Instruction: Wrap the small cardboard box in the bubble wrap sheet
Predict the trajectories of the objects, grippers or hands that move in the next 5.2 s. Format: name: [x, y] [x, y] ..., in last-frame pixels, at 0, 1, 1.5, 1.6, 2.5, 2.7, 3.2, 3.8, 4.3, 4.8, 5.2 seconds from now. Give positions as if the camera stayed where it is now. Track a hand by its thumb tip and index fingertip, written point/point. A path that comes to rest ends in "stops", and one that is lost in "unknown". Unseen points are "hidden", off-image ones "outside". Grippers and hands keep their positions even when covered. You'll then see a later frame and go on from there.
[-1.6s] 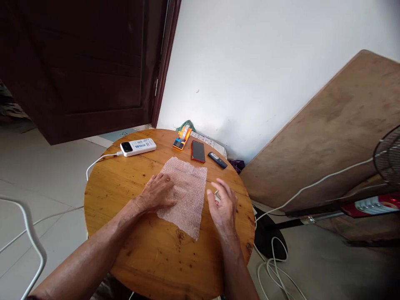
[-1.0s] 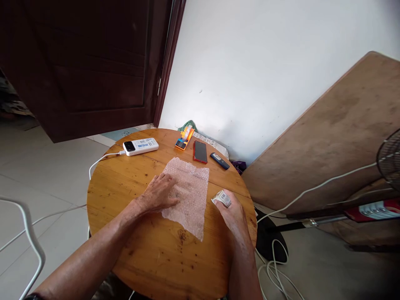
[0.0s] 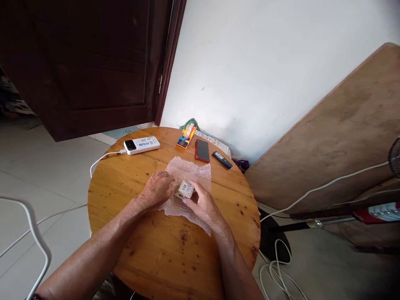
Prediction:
pinkish bubble wrap sheet: [188, 193] [186, 196] [187, 193] [186, 194] [187, 185] [187, 183] [188, 181] [188, 181] [187, 182] [187, 181] [185, 179]
left hand: [167, 186]/[174, 181] [176, 187]/[184, 181] [177, 189]/[185, 183] [176, 189]/[184, 183] [187, 191]/[187, 182] [188, 197]/[185, 190] [181, 192]/[182, 192] [179, 189]/[184, 186] [179, 188]/[181, 188] stops
right hand: [186, 198]/[184, 181] [193, 200]/[199, 203] [194, 215]/[191, 216] [191, 218]/[190, 217] [193, 208]/[190, 213] [195, 205]/[193, 210] [192, 200]/[192, 197] [198, 191]/[193, 190] [198, 190]/[194, 191] [203, 188]/[201, 182] [193, 192]/[188, 192]

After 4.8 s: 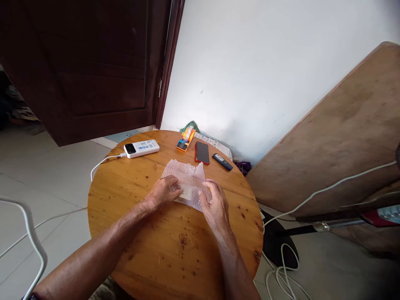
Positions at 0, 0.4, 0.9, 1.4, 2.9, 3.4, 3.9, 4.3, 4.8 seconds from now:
left hand: [178, 190]/[179, 190] [177, 190]/[179, 191] [176, 190]/[178, 190] [178, 189]/[181, 189] [173, 185]/[176, 187] [173, 183]/[174, 186] [173, 187]/[174, 189] stops
right hand: [202, 191]/[201, 185] [192, 194]/[187, 195] [188, 196]/[183, 194] stops

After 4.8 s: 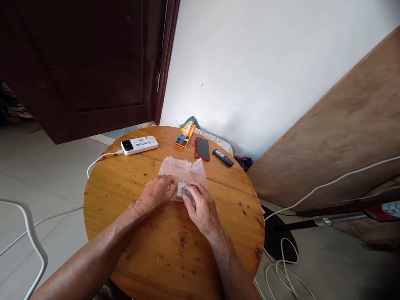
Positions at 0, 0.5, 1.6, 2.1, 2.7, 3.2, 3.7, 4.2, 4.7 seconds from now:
small white cardboard box: [182, 190] [182, 190] [182, 191] [183, 190] [181, 194] [180, 197] [184, 198] [186, 199] [182, 199]
pinkish bubble wrap sheet: [182, 178] [182, 178] [182, 179] [185, 179] [184, 182] [189, 184] [192, 189] [191, 189] [187, 185]
left hand: [171, 186]/[173, 187] [170, 186]/[174, 186] [165, 181]/[164, 176] [166, 183]/[158, 181] [170, 185]/[168, 188] [177, 188]/[177, 189] [179, 192]/[183, 189] [181, 195]/[182, 190] [181, 196]/[184, 193]
right hand: [186, 195]/[182, 190] [186, 195]/[182, 191] [186, 195]/[183, 192] [187, 196]/[185, 192] [182, 200]/[182, 195] [180, 202]/[179, 196] [207, 194]/[207, 192] [198, 197]/[199, 182] [193, 196]/[188, 181]

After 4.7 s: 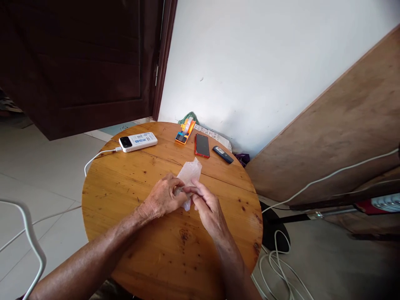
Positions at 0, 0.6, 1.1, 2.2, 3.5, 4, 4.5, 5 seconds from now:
pinkish bubble wrap sheet: [188, 183] [188, 184] [186, 185] [187, 184] [187, 191] [189, 200] [185, 193] [185, 193]
left hand: [183, 194]/[186, 190] [179, 193]/[183, 190] [181, 195]/[183, 195] [183, 196]/[188, 191] [181, 191]/[180, 174] [184, 200]/[185, 194] [184, 192]/[184, 189] [188, 189]/[190, 190]
right hand: [195, 194]/[189, 179] [193, 201]/[190, 181] [192, 182]/[187, 180] [193, 180]/[189, 182] [190, 194]/[185, 189] [186, 204]/[184, 196] [187, 200]/[182, 187] [187, 199]/[184, 186]

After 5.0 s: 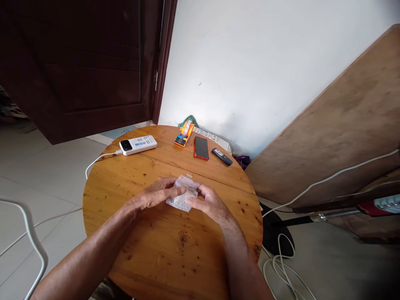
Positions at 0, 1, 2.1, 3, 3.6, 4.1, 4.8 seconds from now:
left hand: [186, 190]/[188, 192] [181, 194]/[185, 184] [179, 190]/[181, 190] [178, 184]/[178, 186] [178, 185]/[179, 184] [176, 184]/[177, 185] [176, 181]/[175, 180]
right hand: [185, 200]/[183, 188] [186, 183]/[183, 189] [187, 183]/[183, 189] [187, 191]/[181, 193] [191, 186]/[184, 186] [187, 196]/[180, 198] [194, 191]/[187, 191]

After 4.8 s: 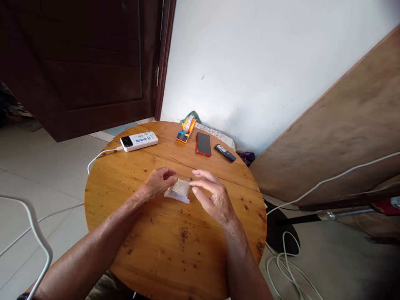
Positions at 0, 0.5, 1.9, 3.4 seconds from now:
right hand: [195, 187]/[188, 187] [183, 202]/[183, 173] [185, 188]/[181, 189] [184, 187]/[180, 186]

